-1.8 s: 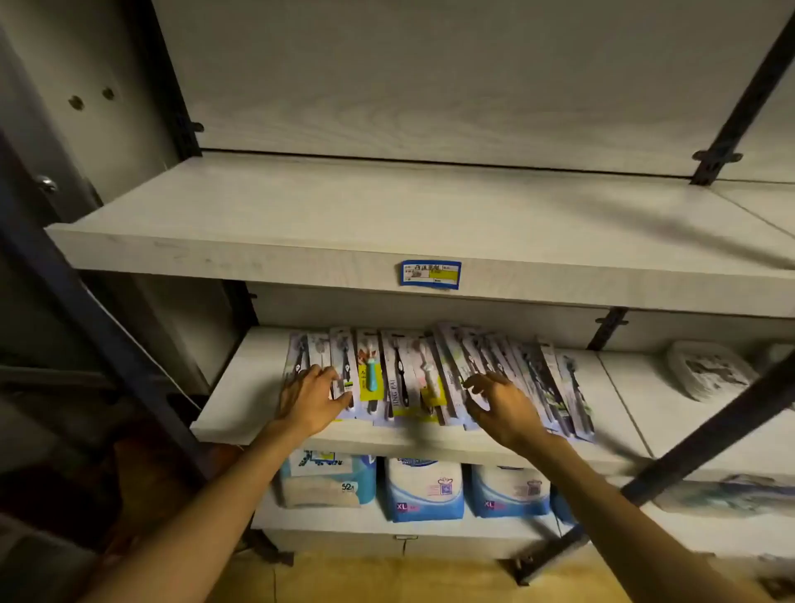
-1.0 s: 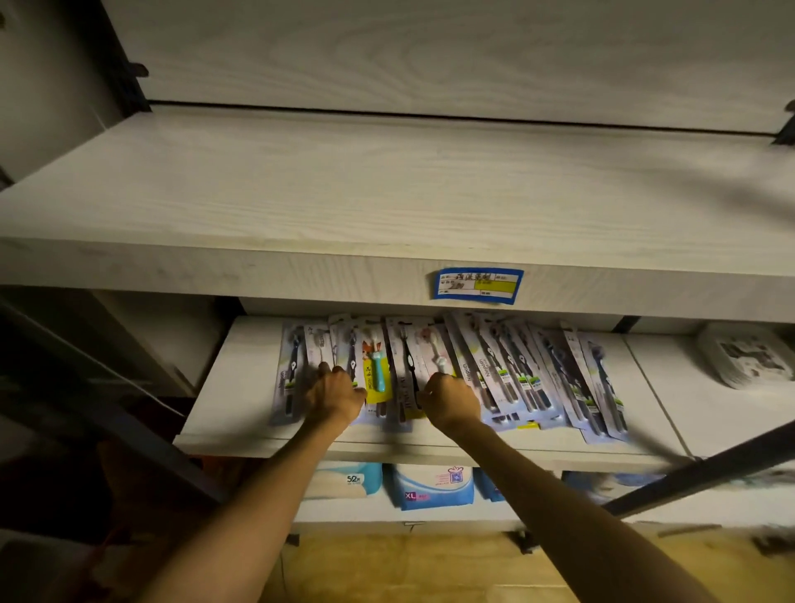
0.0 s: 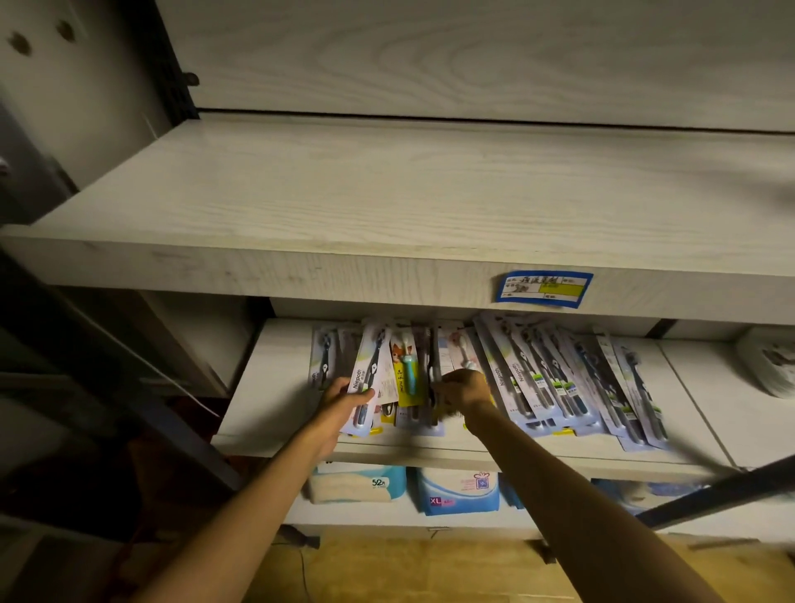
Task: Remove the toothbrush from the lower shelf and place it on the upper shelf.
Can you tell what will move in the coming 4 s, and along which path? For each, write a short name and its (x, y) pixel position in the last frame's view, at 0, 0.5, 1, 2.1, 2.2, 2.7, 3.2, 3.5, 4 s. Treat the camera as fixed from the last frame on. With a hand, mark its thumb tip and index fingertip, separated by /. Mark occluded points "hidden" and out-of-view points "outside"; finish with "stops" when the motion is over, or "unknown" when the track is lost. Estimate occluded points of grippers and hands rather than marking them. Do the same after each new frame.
gray-blue toothbrush in lilac pack: (368, 378) (365, 381) (402, 399) (513, 546) (549, 559) (554, 214) (483, 91) (478, 74) (527, 85)
black toothbrush in yellow-edged pack: (434, 373) (438, 380) (434, 403) (626, 547) (668, 546) (749, 183) (564, 159) (542, 184) (543, 177)
left hand: (373, 395)/(366, 388) (370, 413)/(372, 392) (402, 445)/(404, 412) outside/(509, 557) outside/(522, 546) (560, 320)/(525, 259) (480, 180)/(467, 145) (478, 162)/(463, 125) (517, 172)/(494, 133)
right hand: (435, 392)/(441, 391) (446, 411)/(447, 400) (450, 451)/(438, 432) outside/(625, 594) outside/(664, 593) (777, 214)/(736, 225) (555, 164)/(571, 172) (541, 176)/(580, 198) (548, 162)/(557, 186)

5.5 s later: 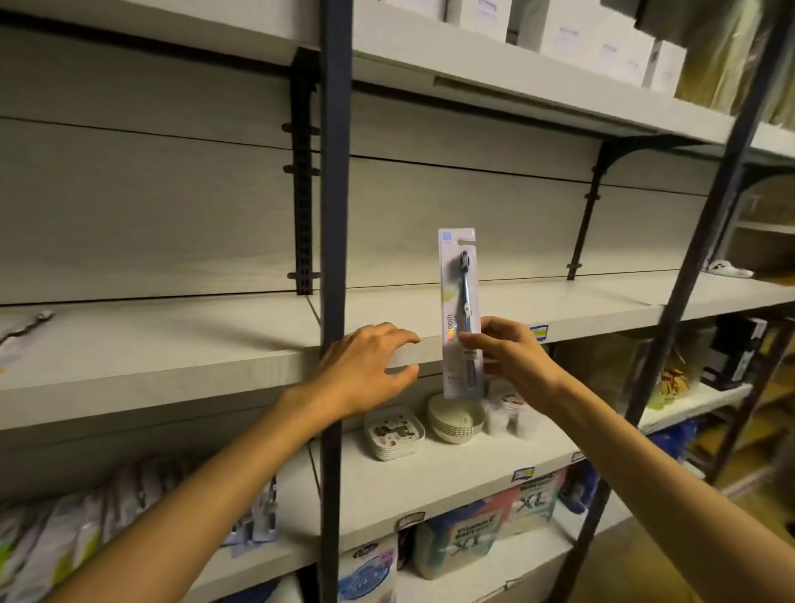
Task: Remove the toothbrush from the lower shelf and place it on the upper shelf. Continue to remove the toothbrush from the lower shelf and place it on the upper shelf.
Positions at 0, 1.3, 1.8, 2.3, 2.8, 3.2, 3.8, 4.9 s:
gray-blue toothbrush in lilac pack: (461, 311) (502, 301) stops
brown toothbrush in lilac pack: hidden hidden hidden hidden hidden hidden (91, 516) (138, 503)
left hand: (419, 362)/(420, 334) (468, 301)/(463, 290) (477, 305)/(470, 292) (465, 318)/(455, 297) (402, 369)/(395, 339) (217, 475)/(219, 441) (25, 522)/(40, 493) (158, 499)/(121, 542)
right hand: (464, 334)/(460, 334) (505, 294)/(517, 304) (508, 290)/(510, 299) (490, 300)/(474, 288) (441, 353)/(426, 339) (296, 451)/(289, 433) (174, 485)/(183, 466) (183, 503)/(198, 515)

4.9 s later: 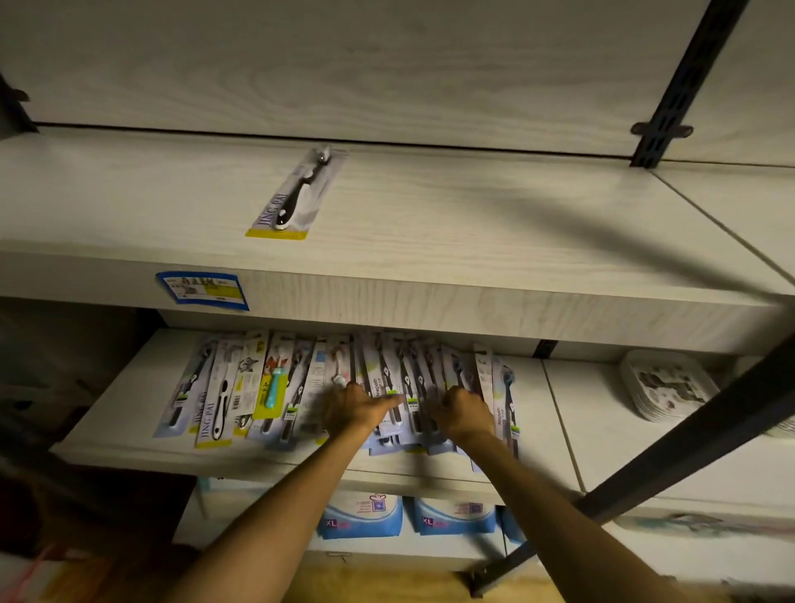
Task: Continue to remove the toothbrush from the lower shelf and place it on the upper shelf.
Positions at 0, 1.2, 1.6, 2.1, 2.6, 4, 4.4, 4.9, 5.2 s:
brown toothbrush in lilac pack: (384, 379) (342, 392) (344, 423) (371, 486) (658, 499) outside outside outside outside
blue toothbrush in lilac pack: (458, 385) (447, 386) (442, 417) (484, 498) outside outside outside outside outside
left hand: (408, 388)/(369, 409) (350, 424)/(349, 408) (350, 480)/(347, 443) (368, 592)/(367, 525) outside/(652, 570) outside outside outside outside
right hand: (427, 397)/(439, 413) (451, 402)/(450, 403) (449, 459)/(446, 438) (486, 599)/(488, 559) outside outside outside outside outside

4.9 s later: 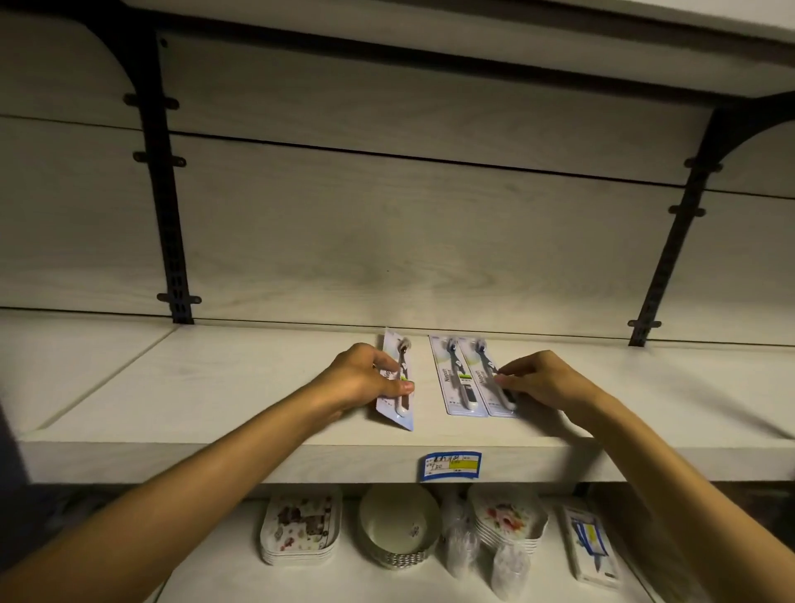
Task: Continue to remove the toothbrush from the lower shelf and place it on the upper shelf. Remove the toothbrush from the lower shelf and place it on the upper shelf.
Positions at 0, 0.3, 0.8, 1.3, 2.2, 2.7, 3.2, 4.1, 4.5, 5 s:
brown toothbrush in lilac pack: (397, 378) (407, 376) (418, 374) (421, 376) (425, 368) stops
left hand: (415, 387)/(399, 367) (411, 384)/(413, 368) (431, 384)/(426, 357) (434, 383)/(428, 351) (216, 414)/(235, 364) outside outside outside outside outside
right hand: (495, 376)/(495, 381) (493, 375)/(494, 380) (493, 375)/(494, 381) (490, 373)/(493, 388) (264, 420)/(257, 392) outside outside outside outside outside

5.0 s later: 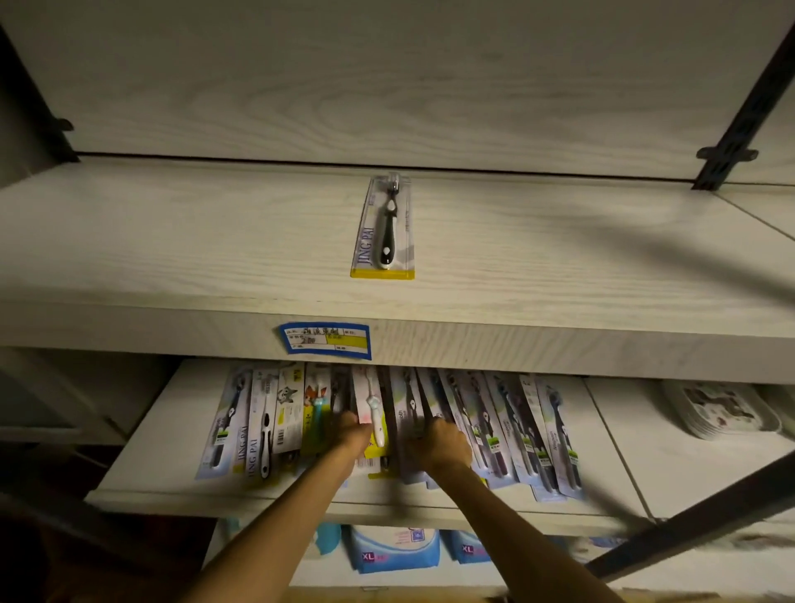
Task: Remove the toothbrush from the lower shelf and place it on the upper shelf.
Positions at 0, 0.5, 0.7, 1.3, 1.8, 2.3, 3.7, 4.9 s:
white children's toothbrush in pink-yellow pack: (371, 410) (337, 421) (334, 432) (336, 478) (371, 545) (255, 335) (340, 218) hidden
gray-brown toothbrush in lilac pack: (410, 416) (402, 415) (402, 422) (425, 498) (487, 550) (523, 441) (582, 228) outside
left hand: (369, 425)/(369, 429) (330, 445)/(334, 436) (327, 461)/(330, 444) (323, 522)/(331, 501) outside/(361, 577) (238, 389)/(242, 354) (341, 176)/(319, 184) outside
right hand: (411, 437)/(424, 436) (399, 431)/(403, 427) (394, 444)/(405, 432) (411, 586)/(408, 532) outside/(477, 599) (566, 587)/(525, 502) (592, 269)/(584, 259) outside

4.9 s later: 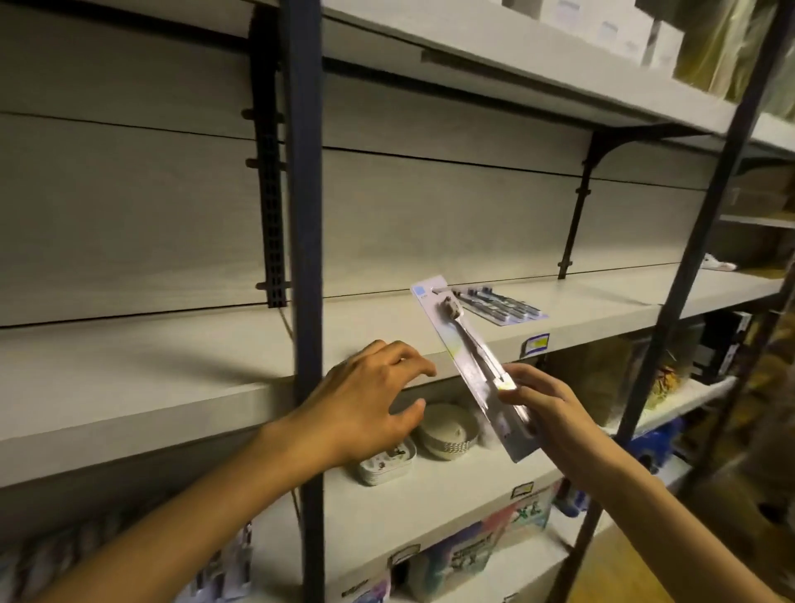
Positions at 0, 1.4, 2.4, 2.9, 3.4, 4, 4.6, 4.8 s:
gray-brown toothbrush in lilac pack: (476, 367) (453, 314) (465, 304) (465, 304) (465, 304) hidden hidden hidden
left hand: (428, 397)/(439, 364) (463, 318)/(458, 303) (474, 315)/(463, 299) (458, 348)/(447, 320) (354, 468)/(338, 429) outside outside outside
right hand: (498, 397)/(485, 375) (460, 309)/(474, 318) (477, 312)/(459, 303) (483, 346)/(459, 339) (404, 437)/(377, 425) outside/(159, 601) (120, 582)/(131, 561) (129, 581)/(140, 570)

